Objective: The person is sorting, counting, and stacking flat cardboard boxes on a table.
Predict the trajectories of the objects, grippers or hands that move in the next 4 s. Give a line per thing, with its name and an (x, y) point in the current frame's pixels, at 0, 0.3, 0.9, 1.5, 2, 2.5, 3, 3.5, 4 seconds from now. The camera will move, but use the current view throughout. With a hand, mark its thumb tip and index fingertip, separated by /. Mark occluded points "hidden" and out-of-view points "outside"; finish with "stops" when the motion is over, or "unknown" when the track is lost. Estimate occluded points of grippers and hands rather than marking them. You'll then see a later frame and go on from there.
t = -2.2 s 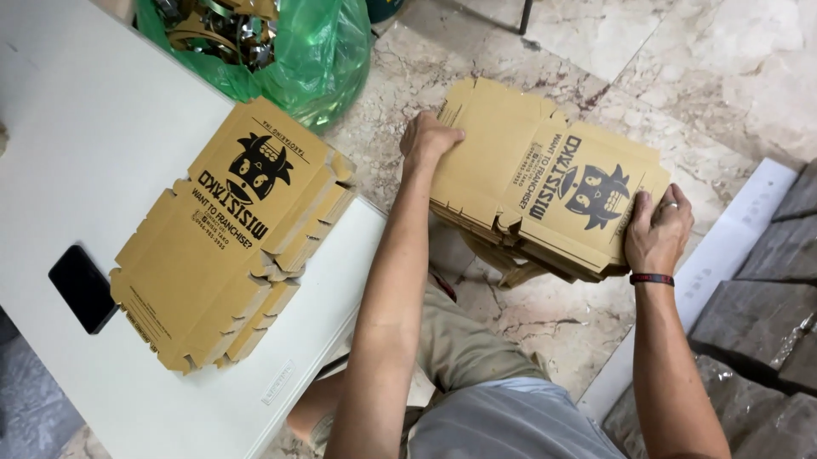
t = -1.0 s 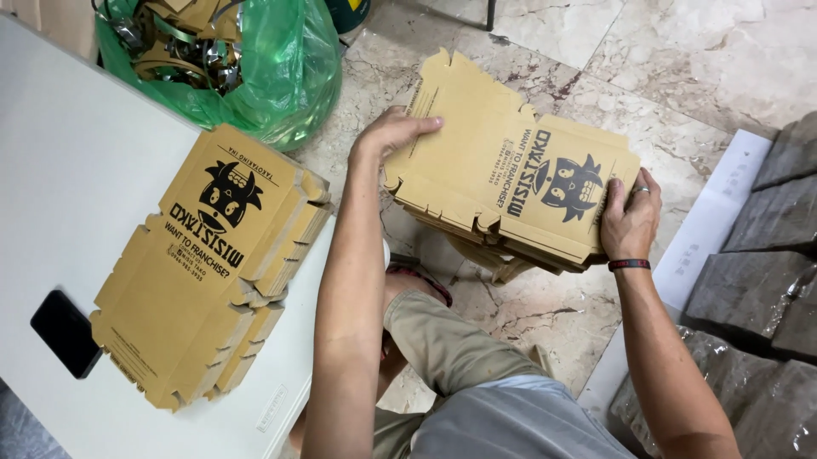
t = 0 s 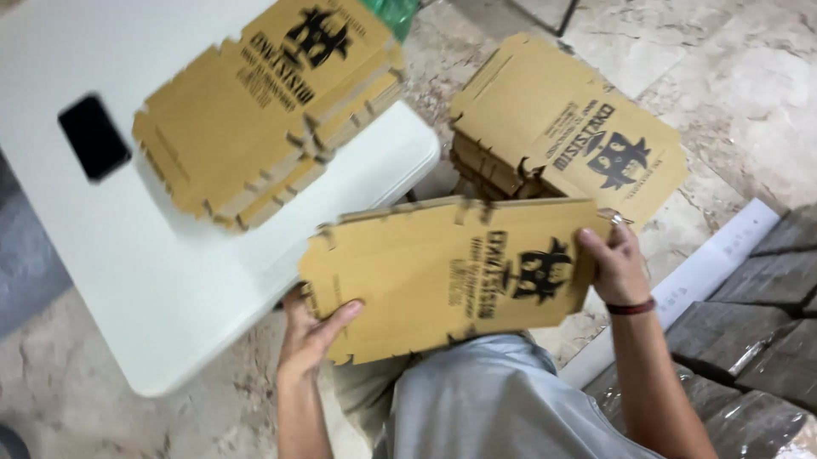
bundle of flat printed cardboard boxes: (453, 278) (373, 317) (375, 314) (380, 285) (379, 326) (387, 335) (371, 343) (364, 379) (361, 384)
left hand: (369, 302)/(359, 290) (312, 382)/(295, 370) (325, 373)/(280, 357) (313, 386)/(297, 384) (294, 383)/(295, 378) (337, 378)/(346, 365) (318, 393)/(316, 372) (307, 321)/(314, 320) (295, 337)/(306, 362)
right hand: (577, 232)/(583, 211) (463, 251)/(463, 234) (445, 259)/(442, 235) (435, 251)/(411, 255) (394, 256)/(400, 215) (357, 291)/(365, 277) (359, 296)/(376, 275) (338, 354)/(361, 318) (323, 383)/(344, 337)

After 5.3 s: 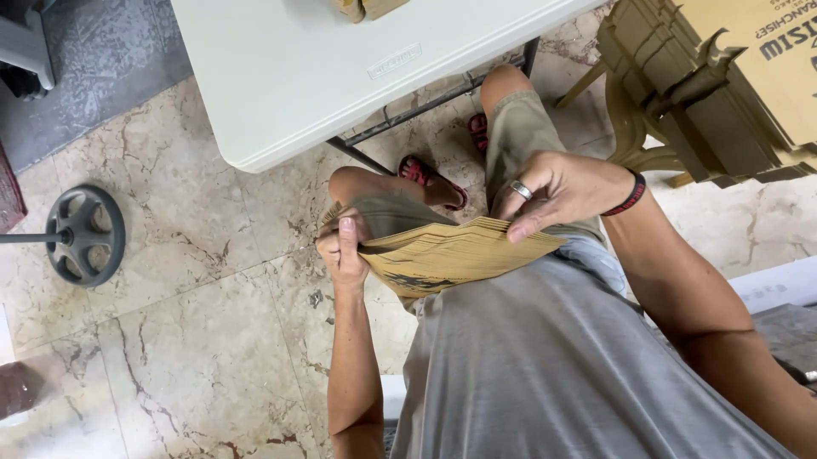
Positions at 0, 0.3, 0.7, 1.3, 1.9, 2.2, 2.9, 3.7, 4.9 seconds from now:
bundle of flat printed cardboard boxes: (453, 252) (455, 256) (459, 252) (457, 241) (458, 235) (457, 234) (456, 233) (452, 231) (448, 232)
right hand: (510, 242)/(497, 237) (506, 239)/(505, 241) (506, 234)/(509, 239) (525, 206)/(470, 213) (502, 233)/(478, 212) (500, 206)/(467, 185) (492, 234)/(468, 209) (488, 235)/(466, 209) (482, 229)/(455, 203)

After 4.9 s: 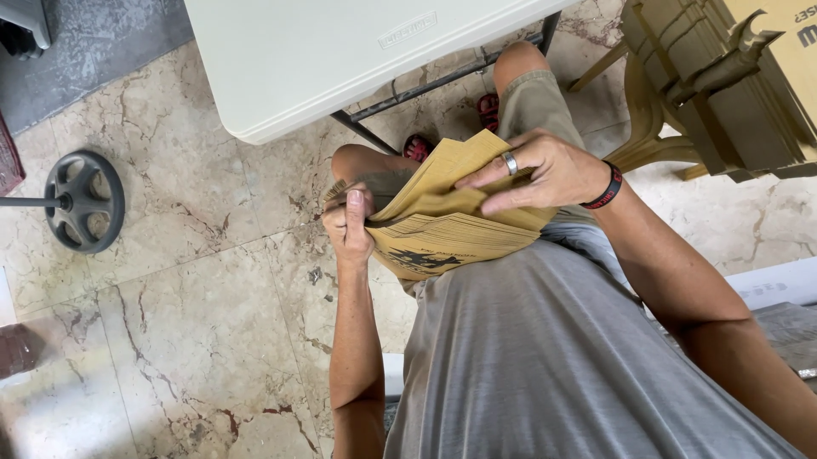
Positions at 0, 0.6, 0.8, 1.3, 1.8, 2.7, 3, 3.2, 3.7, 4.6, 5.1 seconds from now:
bundle of flat printed cardboard boxes: (453, 213) (450, 212) (451, 213) (443, 213) (439, 210) (440, 211) (441, 211) (441, 211) (435, 210) (458, 206) (443, 187)
left hand: (355, 193)/(372, 228) (356, 192)/(373, 225) (356, 192)/(373, 225) (358, 191)/(374, 226) (361, 190)/(371, 225) (362, 191)/(371, 225) (362, 191)/(371, 226) (363, 191)/(371, 225) (363, 182)/(371, 219) (437, 149)/(441, 144) (398, 162)/(391, 151)
right hand: (490, 211)/(463, 183) (480, 230)/(457, 185) (480, 228)/(456, 183) (476, 196)/(451, 192) (472, 225)/(446, 180) (466, 235)/(437, 191) (464, 227)/(439, 191) (464, 223)/(440, 190) (462, 180)/(431, 189) (486, 185)/(509, 202) (508, 252)/(478, 248)

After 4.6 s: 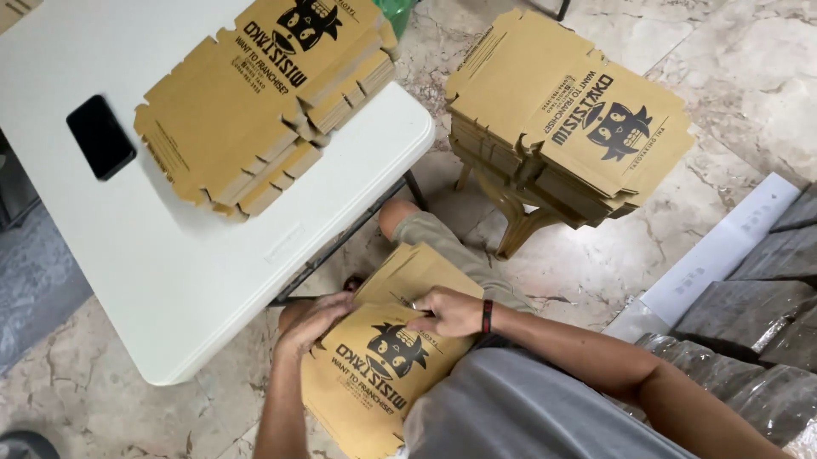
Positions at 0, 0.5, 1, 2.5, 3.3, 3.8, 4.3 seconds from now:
bundle of flat printed cardboard boxes: (389, 351) (363, 349) (358, 372) (389, 334) (392, 321) (385, 316) (375, 287)
bundle of flat printed cardboard boxes: hidden hidden (338, 393) (555, 110) stops
left hand: (352, 310)/(357, 300) (322, 337)/(316, 324) (319, 361)/(325, 360) (419, 321)/(414, 295) (328, 378)/(289, 374) (321, 374)/(275, 368) (312, 374)/(292, 364)
right hand: (403, 325)/(428, 330) (426, 400)/(400, 407) (526, 285)/(488, 260) (469, 276)/(461, 214) (483, 265)/(478, 249) (468, 261)/(479, 214) (470, 240)/(460, 220)

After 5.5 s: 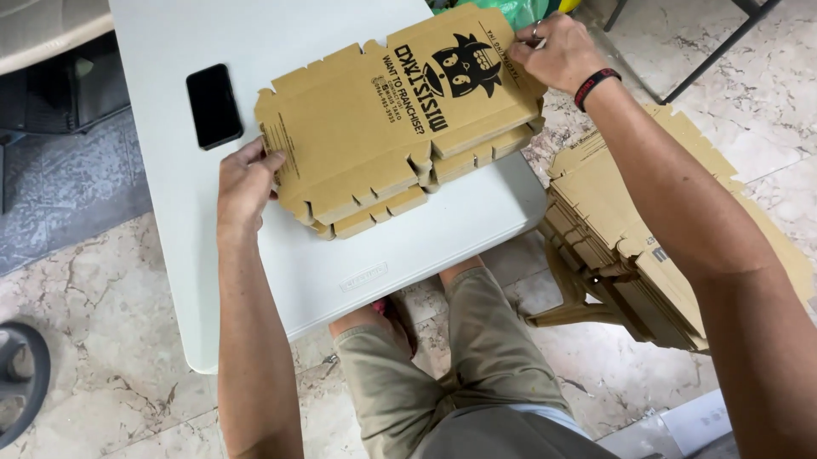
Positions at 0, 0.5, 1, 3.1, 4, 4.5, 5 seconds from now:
bundle of flat printed cardboard boxes: (398, 108) (398, 113) (397, 108) (405, 106) (385, 122) stops
bundle of flat printed cardboard boxes: (677, 223) (677, 223) (677, 223) (677, 223) (677, 223) (668, 217) (660, 212)
left hand: (279, 157)/(285, 139) (328, 240)/(281, 194) (338, 230)/(298, 225) (413, 40)/outside (396, 352)/(399, 337) (325, 224)/(267, 187) (322, 219)/(276, 190)
right hand: (512, 50)/(513, 49) (529, 135)/(552, 126) (528, 127)/(548, 132) (476, 248)/(469, 243) unknown

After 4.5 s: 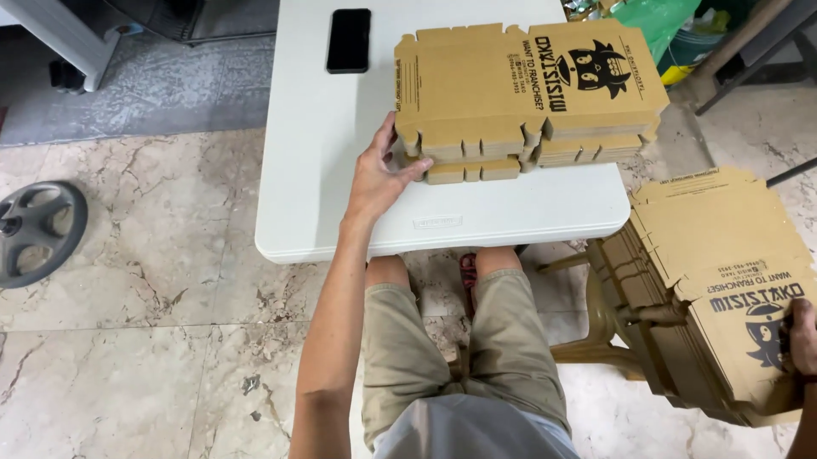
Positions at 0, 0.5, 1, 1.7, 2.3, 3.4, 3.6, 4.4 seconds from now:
bundle of flat printed cardboard boxes: (729, 278) (727, 281) (737, 294) (725, 301) (733, 285) (757, 292) (772, 294) (742, 354)
left hand: (431, 164)/(391, 115) (426, 161)/(395, 122) (690, 356)/(653, 307) (777, 383)/(744, 382) (780, 371)/(737, 359) (755, 369)/(696, 338) (748, 369)/(692, 337) (512, 319)/(587, 324)

